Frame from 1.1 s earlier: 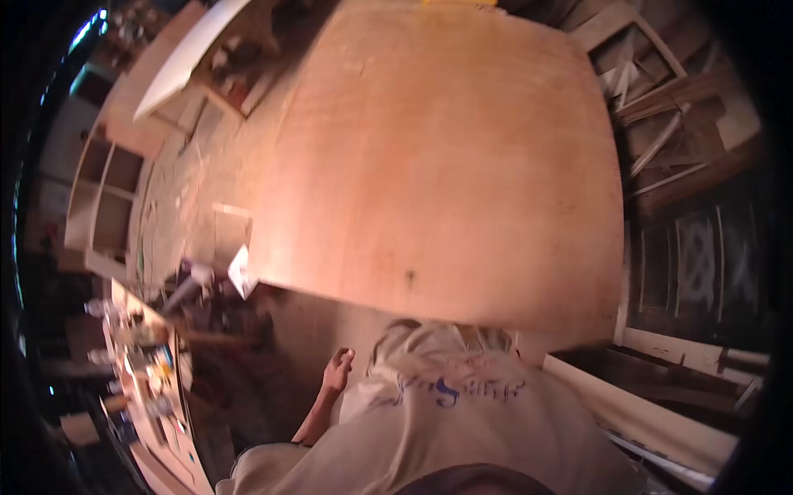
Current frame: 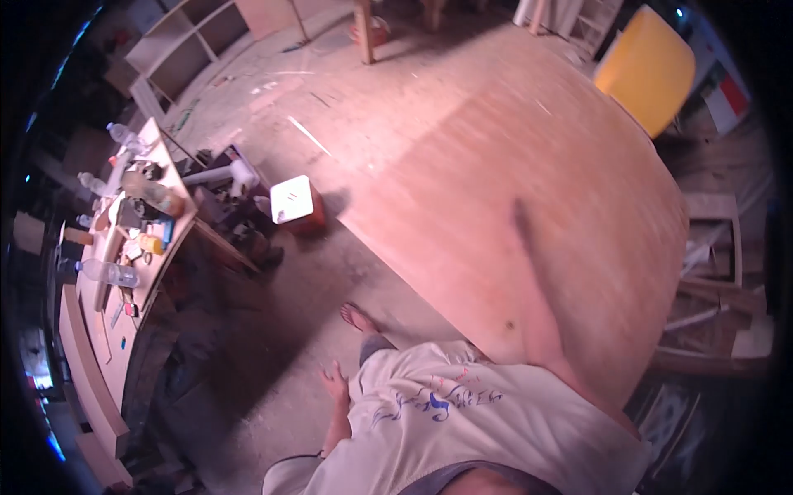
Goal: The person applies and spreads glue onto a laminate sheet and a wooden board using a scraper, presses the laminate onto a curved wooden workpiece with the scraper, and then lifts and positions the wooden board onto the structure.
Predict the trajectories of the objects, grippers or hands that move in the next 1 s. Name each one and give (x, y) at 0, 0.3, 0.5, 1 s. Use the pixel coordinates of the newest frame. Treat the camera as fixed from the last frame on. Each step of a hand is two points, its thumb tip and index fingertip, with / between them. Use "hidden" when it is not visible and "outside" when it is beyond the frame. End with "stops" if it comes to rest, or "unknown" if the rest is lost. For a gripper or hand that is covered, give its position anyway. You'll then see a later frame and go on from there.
left hand: (332, 361)/(325, 367) (240, 312)/(258, 308) (217, 219)/(246, 204) (290, 128)/(287, 135)
right hand: (507, 212)/(528, 204) (231, 297)/(224, 273) (231, 237)/(221, 217) (301, 87)/(291, 98)

